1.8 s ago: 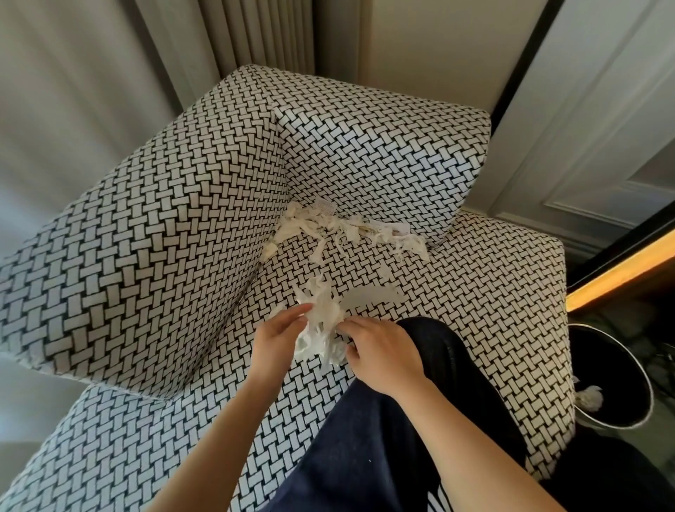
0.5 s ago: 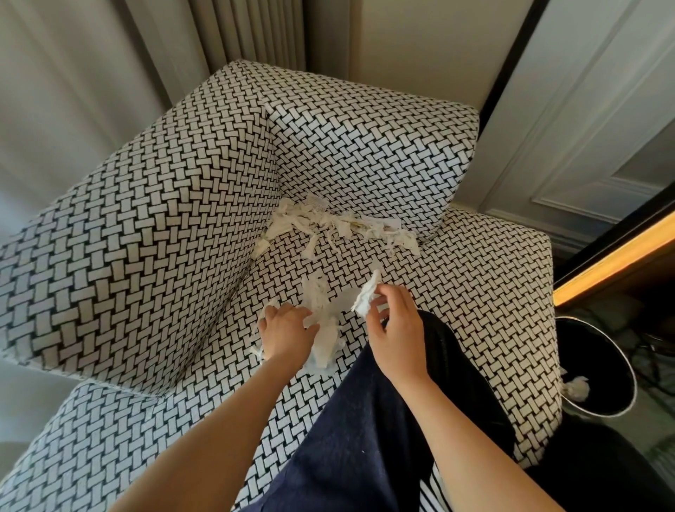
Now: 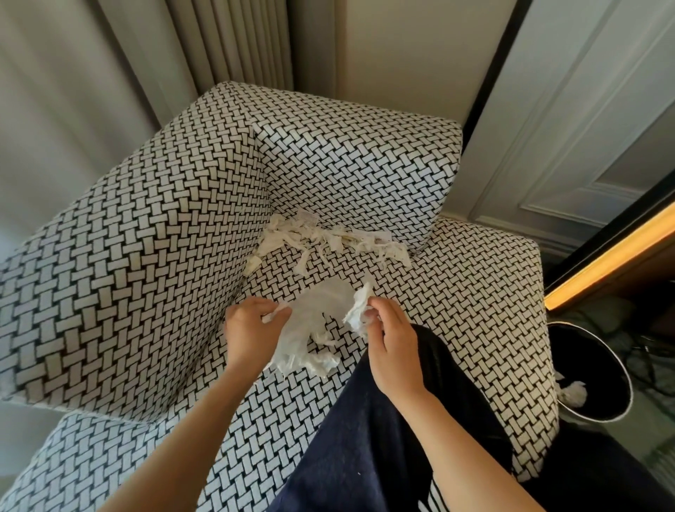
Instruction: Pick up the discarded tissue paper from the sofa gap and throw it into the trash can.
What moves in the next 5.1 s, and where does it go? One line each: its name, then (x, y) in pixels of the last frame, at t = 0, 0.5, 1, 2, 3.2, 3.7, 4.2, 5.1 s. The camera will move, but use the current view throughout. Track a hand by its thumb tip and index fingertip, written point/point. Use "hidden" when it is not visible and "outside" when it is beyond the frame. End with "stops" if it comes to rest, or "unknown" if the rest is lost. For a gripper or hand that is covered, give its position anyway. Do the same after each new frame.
crumpled white tissue wad: (359, 309) (445, 301) (626, 359) (605, 376) hidden hidden hidden hidden
long white tissue sheet: (314, 306) (389, 248) (590, 284) (607, 353) hidden hidden hidden hidden
small white tissue piece: hidden (359, 319) (359, 319) (359, 319) (359, 319) (359, 319) (354, 321) (345, 325)
shredded white tissue bunch: (295, 357) (295, 357) (295, 357) (295, 357) (295, 357) (295, 357) (295, 357) (293, 340)
left hand: (287, 305)/(276, 303) (359, 241)/(345, 231) (552, 272)/(537, 264) (598, 346)/(593, 343) (324, 274)/(329, 271) (275, 335)/(283, 330) (266, 348)/(268, 334) (272, 351)/(261, 344)
right hand: (370, 312)/(362, 306) (450, 319)/(443, 292) (623, 375)/(612, 354) (622, 373)/(608, 366) (367, 285)/(361, 277) (355, 344)/(339, 321) (348, 337)/(348, 327) (344, 322)/(340, 321)

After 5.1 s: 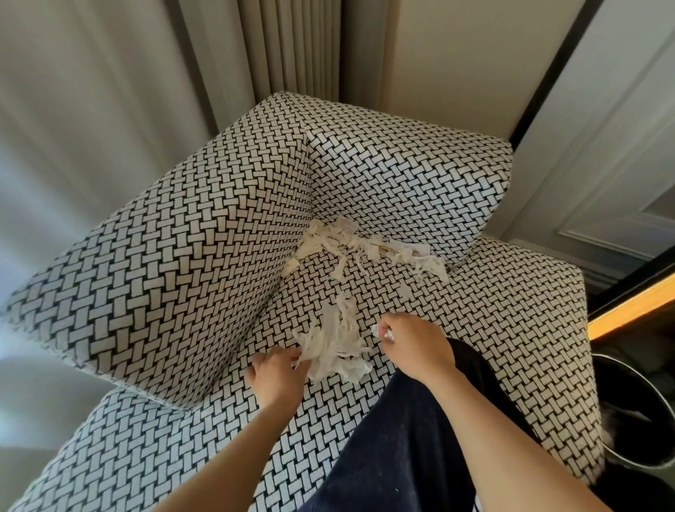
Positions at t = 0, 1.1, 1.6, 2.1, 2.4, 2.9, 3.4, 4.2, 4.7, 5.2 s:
small white tissue piece: (383, 334) (401, 311) (551, 332) outside outside outside hidden hidden hidden hidden
shredded white tissue bunch: (329, 344) (346, 260) (517, 252) outside outside (668, 398) hidden hidden hidden hidden
left hand: (307, 353)/(295, 346) (335, 265)/(333, 282) (507, 247)/(501, 261) outside/(661, 343) outside outside outside (524, 265)/(524, 270) (315, 295)/(321, 297) (295, 362)/(304, 361)
right hand: (383, 331)/(379, 329) (409, 306)/(401, 298) (564, 330)/(560, 319) outside outside outside outside (587, 296)/(576, 289) (379, 284)/(373, 282) (342, 374)/(333, 345)

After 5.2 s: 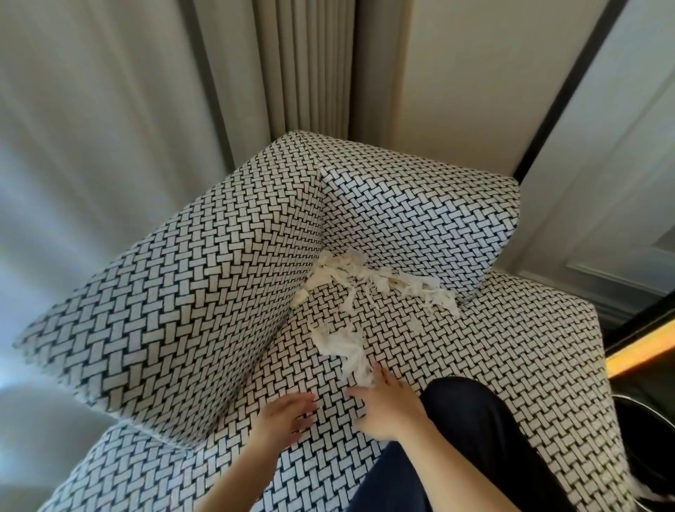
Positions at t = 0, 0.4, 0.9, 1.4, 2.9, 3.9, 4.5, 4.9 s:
small white tissue scrap: (360, 371) (354, 360) (378, 350) (375, 353) outside outside hidden hidden
torn white tissue piece: (335, 341) (335, 341) (335, 341) (342, 375) outside (654, 417) hidden hidden
left hand: (305, 400)/(315, 398) (310, 385)/(318, 380) (341, 370)/(340, 327) (334, 373)/(337, 362) outside/(664, 397) outside (528, 286)/(524, 292) (418, 303)/(419, 304)
right hand: (353, 413)/(344, 381) (353, 376)/(349, 365) (388, 340)/(386, 353) (388, 345)/(388, 353) outside outside/(673, 415) (531, 301)/(522, 297) (444, 316)/(442, 307)

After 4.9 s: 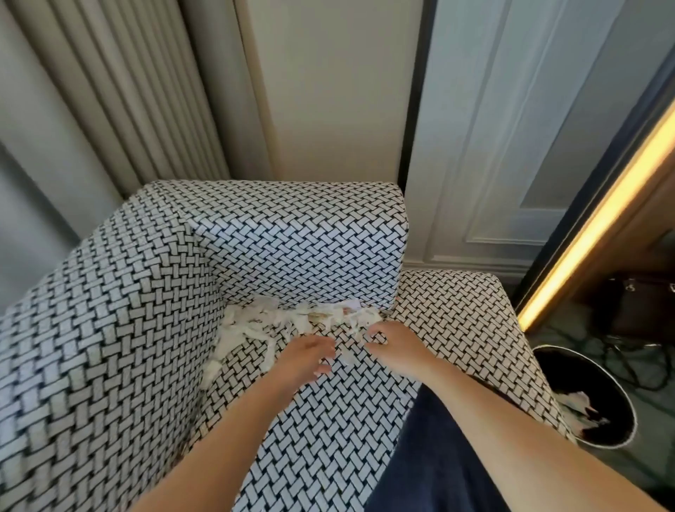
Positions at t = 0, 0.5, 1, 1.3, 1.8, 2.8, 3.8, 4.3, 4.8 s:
large twisted white tissue: (364, 318) (364, 318) (364, 318) (364, 318) (360, 318) (334, 325) (331, 323) (314, 319) (309, 307)
crumpled white tissue strip: hidden hidden hidden hidden hidden (297, 321) (329, 349) (343, 370) (343, 370)
white printed paper tag: hidden hidden hidden hidden hidden (316, 315) (307, 329) (273, 371) (273, 371)
left hand: (334, 341)/(338, 340) (333, 355)/(342, 350) (357, 372)/(355, 355) (335, 364)/(336, 333) (268, 384)/(245, 351) (265, 389)/(249, 358) stops
right hand: (366, 343)/(363, 331) (354, 349)/(354, 323) (354, 338)/(361, 316) (353, 337)/(355, 316) (352, 335)/(368, 319) (331, 335)/(329, 325) (328, 324)/(330, 311) (322, 327)/(320, 318) (303, 292)/(304, 301)

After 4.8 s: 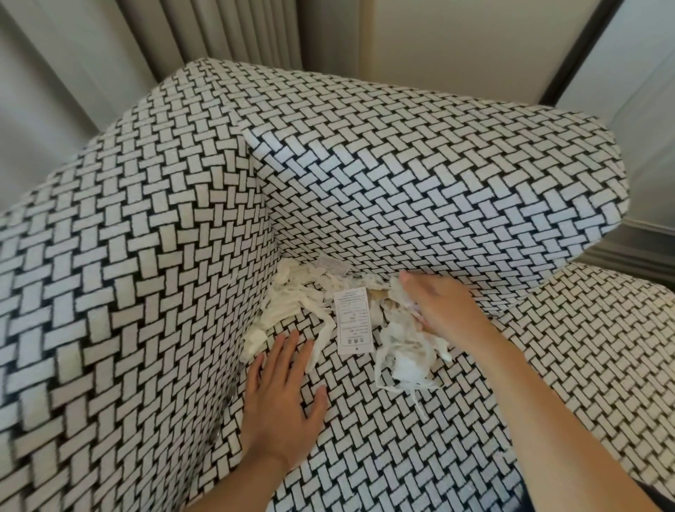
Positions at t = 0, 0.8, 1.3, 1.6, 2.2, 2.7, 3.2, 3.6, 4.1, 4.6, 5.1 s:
large twisted white tissue: (402, 293) (363, 290) (374, 318) (426, 346) (499, 372) (548, 395) outside outside outside outside hidden
thin white tissue strip: hidden hidden hidden hidden (359, 309) (441, 386) outside outside outside hidden hidden
tan wrapper with red tip: (377, 309) hidden hidden (394, 354) stops
left hand: (322, 383)/(307, 337) (320, 386)/(307, 339) (323, 393)/(307, 343) (318, 388)/(307, 339) (295, 381)/(296, 358) (417, 407)/(434, 392) outside outside outside outside outside
right hand: (398, 272)/(391, 278) (361, 292)/(366, 278) (355, 329)/(359, 302) (420, 356)/(405, 323) (522, 356)/(517, 358) (581, 403)/(565, 388) outside outside outside outside outside

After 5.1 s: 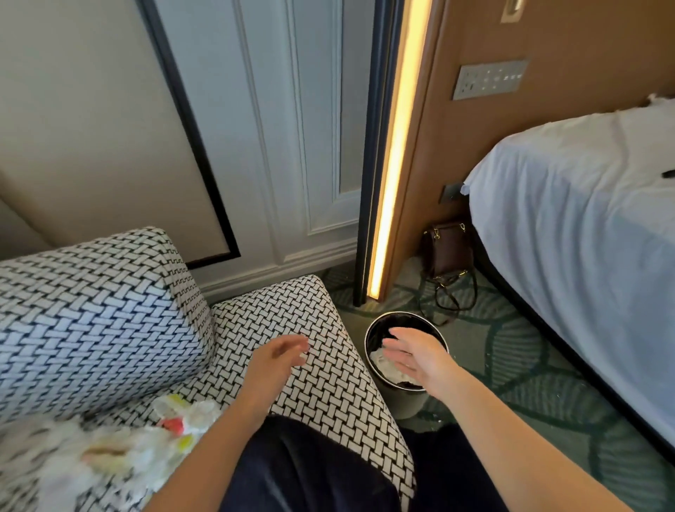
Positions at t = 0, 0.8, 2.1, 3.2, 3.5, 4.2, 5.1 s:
ragged white tissue clump: (202, 415) (184, 423) (181, 448) (390, 363) (420, 361) (412, 347) hidden
crumpled white tissue strip: (153, 452) (153, 452) (146, 463) (341, 330) (397, 316) (397, 337) hidden
left hand: (306, 344)/(310, 339) (83, 500)/(94, 484) (118, 485)/(129, 455) (331, 332)/(339, 317) (391, 313)/(396, 305) (378, 330)/(386, 323) (183, 391)/(195, 378)
right hand: (393, 332)/(387, 332) (184, 460)/(183, 442) (192, 422)/(189, 424) (406, 360)/(403, 349) (438, 359)/(436, 357) (425, 333)/(426, 343) (242, 343)/(246, 342)

